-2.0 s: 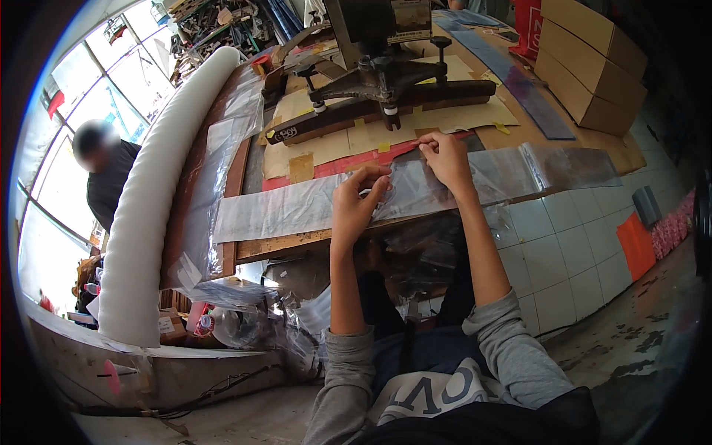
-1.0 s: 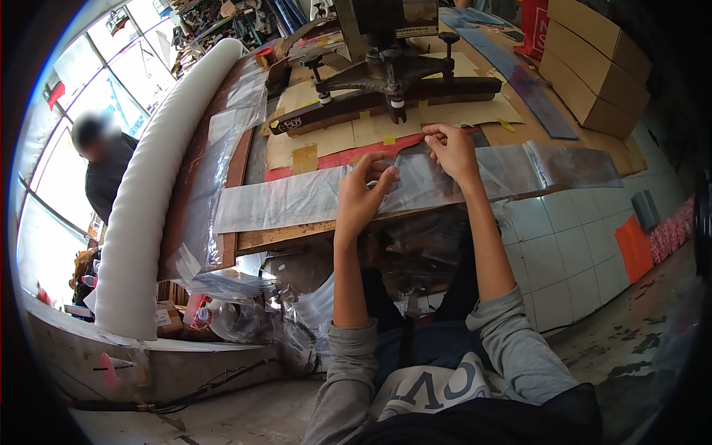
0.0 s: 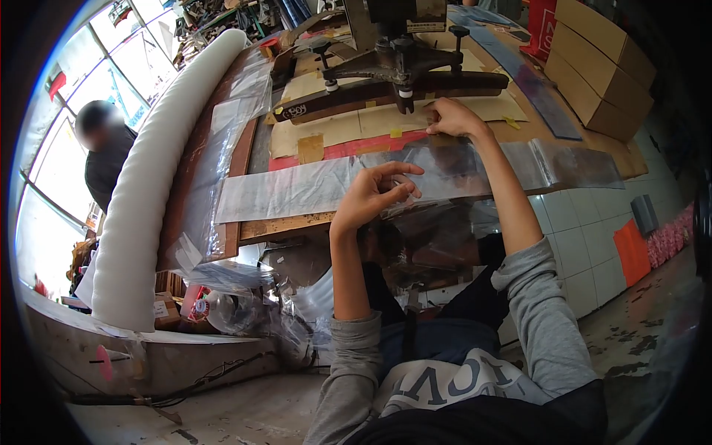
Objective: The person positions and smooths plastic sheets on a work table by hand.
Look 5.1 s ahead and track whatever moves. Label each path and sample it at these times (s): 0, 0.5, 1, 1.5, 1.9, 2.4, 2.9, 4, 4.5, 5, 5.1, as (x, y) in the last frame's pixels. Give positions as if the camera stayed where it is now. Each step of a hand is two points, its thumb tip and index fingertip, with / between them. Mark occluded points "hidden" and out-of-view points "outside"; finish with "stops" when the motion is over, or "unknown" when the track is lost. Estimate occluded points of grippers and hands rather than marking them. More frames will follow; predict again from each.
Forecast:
left hand: (412, 187)/(417, 174) (411, 177)/(415, 165) (404, 164)/(402, 151) (400, 161)/(395, 147) (392, 142)/(387, 132) (392, 139)/(386, 130) (388, 137)/(383, 125) (396, 139)/(385, 127) stops
right hand: (429, 130)/(426, 116) (432, 142)/(429, 136) (435, 129)/(416, 120) (440, 120)/(433, 107) (435, 119)/(434, 107) (429, 128)/(425, 117) (429, 128)/(424, 114) (428, 128)/(429, 116) (429, 124)/(427, 114) stops

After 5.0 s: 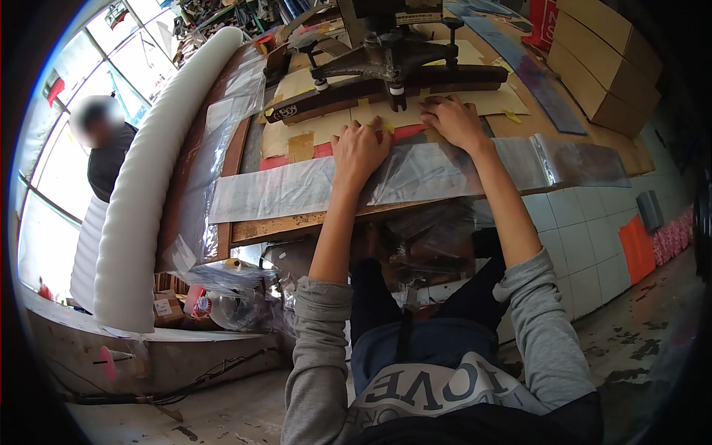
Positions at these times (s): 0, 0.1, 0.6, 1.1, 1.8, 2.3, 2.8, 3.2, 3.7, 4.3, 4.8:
left hand: (387, 134)/(377, 121) (386, 133)/(377, 120) (385, 133)/(378, 119) (383, 134)/(378, 120) (383, 133)/(377, 120) (382, 130)/(376, 127) (383, 130)/(373, 142) (384, 130)/(375, 138) (384, 132)/(377, 137) (382, 129)/(371, 116) (392, 122)/(362, 105)

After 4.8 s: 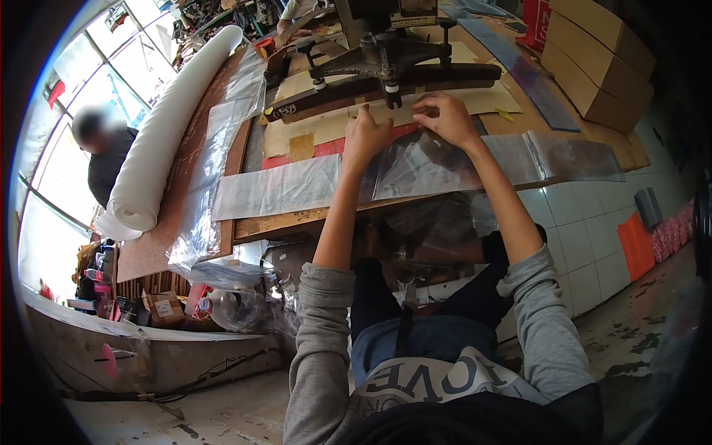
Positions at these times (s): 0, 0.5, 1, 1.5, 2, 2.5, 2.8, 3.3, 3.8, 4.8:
clear plastic sleeve: (418, 176) (406, 191) (407, 191) (413, 192) (415, 239) hidden hidden hidden hidden hidden
left hand: (389, 121)/(360, 106) (371, 114)/(353, 109) (379, 149)/(351, 102) (371, 145)/(384, 146) (346, 131)/(391, 146) (399, 155)/(389, 140) (399, 155)/(390, 141) (398, 156)/(389, 143) (401, 159)/(391, 139) (398, 143)/(390, 138)
right hand: (418, 115)/(417, 109) (428, 152)/(424, 154) (429, 111)/(416, 119) (449, 113)/(444, 123) (522, 139)/(524, 134) (482, 146)/(481, 132) (482, 147)/(482, 135) (486, 144)/(487, 137) (431, 135)/(421, 130) (417, 135)/(406, 140)

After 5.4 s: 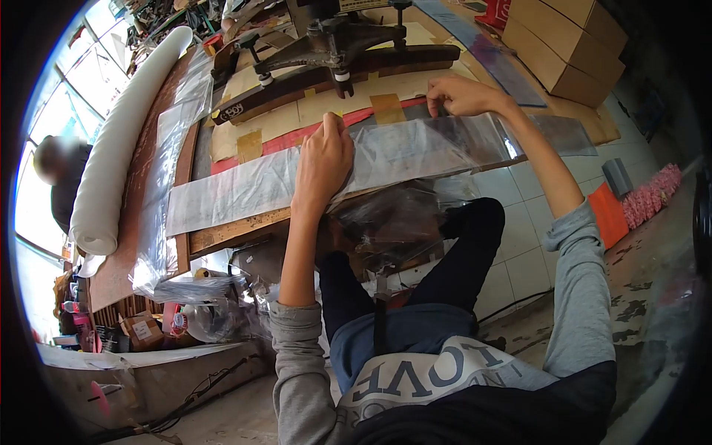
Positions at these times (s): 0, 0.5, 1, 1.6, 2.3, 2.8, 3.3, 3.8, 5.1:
clear plastic sleeve: (456, 145) (458, 146) (456, 145) (455, 144) (458, 143) (461, 146) (462, 144) (466, 143) (430, 86)
left hand: (345, 132)/(338, 130) (345, 133)/(339, 128) (343, 133)/(336, 129) (342, 133)/(335, 130) (343, 133)/(337, 129) (471, 132)/(474, 114) (464, 126)/(466, 118) (463, 126)/(466, 117) (386, 127)/(383, 130)
right hand: (448, 108)/(439, 113) (442, 130)/(429, 119) (447, 128)/(462, 113) (494, 122)/(515, 110) (474, 128)/(473, 113) (480, 118)/(490, 113) (549, 124)/(561, 121) (577, 124)/(585, 127) (402, 1)/(382, 31)

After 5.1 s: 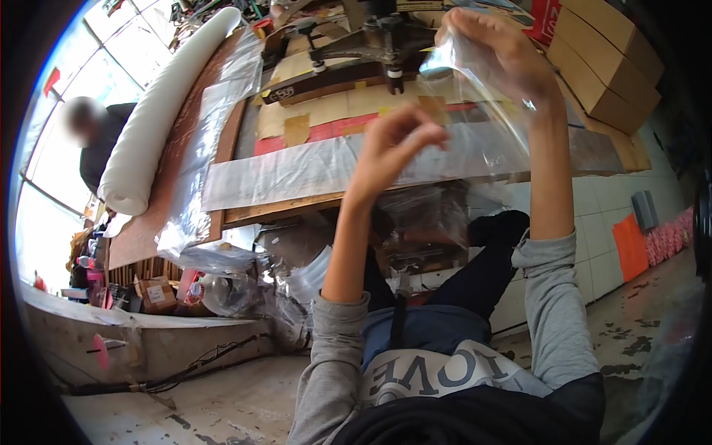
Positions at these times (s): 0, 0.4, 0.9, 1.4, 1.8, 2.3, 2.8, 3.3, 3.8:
clear plastic sleeve: (481, 95) (415, 171) (419, 193) (414, 174) stops
left hand: (438, 127)/(434, 130) (383, 129)/(371, 127) (398, 158)/(374, 135) (389, 124)/(382, 111) stops
right hand: (463, 12)/(442, 37) (423, 148)/(424, 120) (439, 142)/(433, 135) (428, 109)/(428, 106) (426, 108)/(425, 106) stops

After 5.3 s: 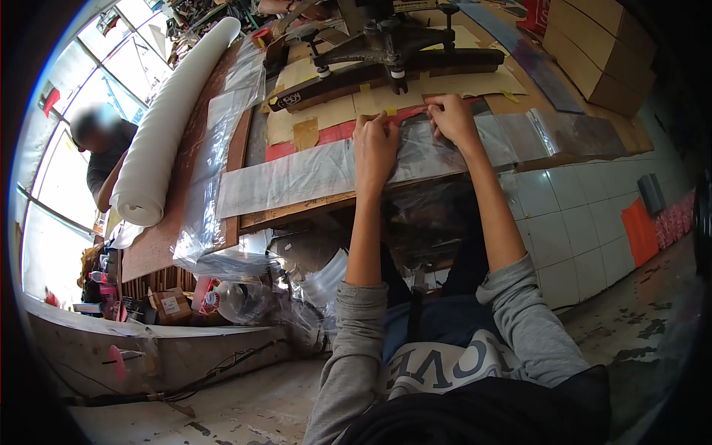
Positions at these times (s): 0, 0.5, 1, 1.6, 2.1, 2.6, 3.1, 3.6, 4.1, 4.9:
clear plastic sleeve: (425, 174) (427, 172) (434, 174) (434, 160) (436, 166) (429, 162) (430, 161) (424, 152) stops
left hand: (391, 125)/(385, 113) (396, 124)/(389, 109) (405, 129)/(401, 117) (410, 132)/(408, 123) (405, 129)/(401, 120) (398, 123)/(392, 115) (398, 123)/(392, 117) (394, 112)/(388, 93) stops
right hand: (431, 108)/(425, 101) (429, 100)/(422, 94) (443, 115)/(441, 114) (425, 98)/(421, 87) (423, 116)/(419, 107) (412, 105)/(409, 93) stops

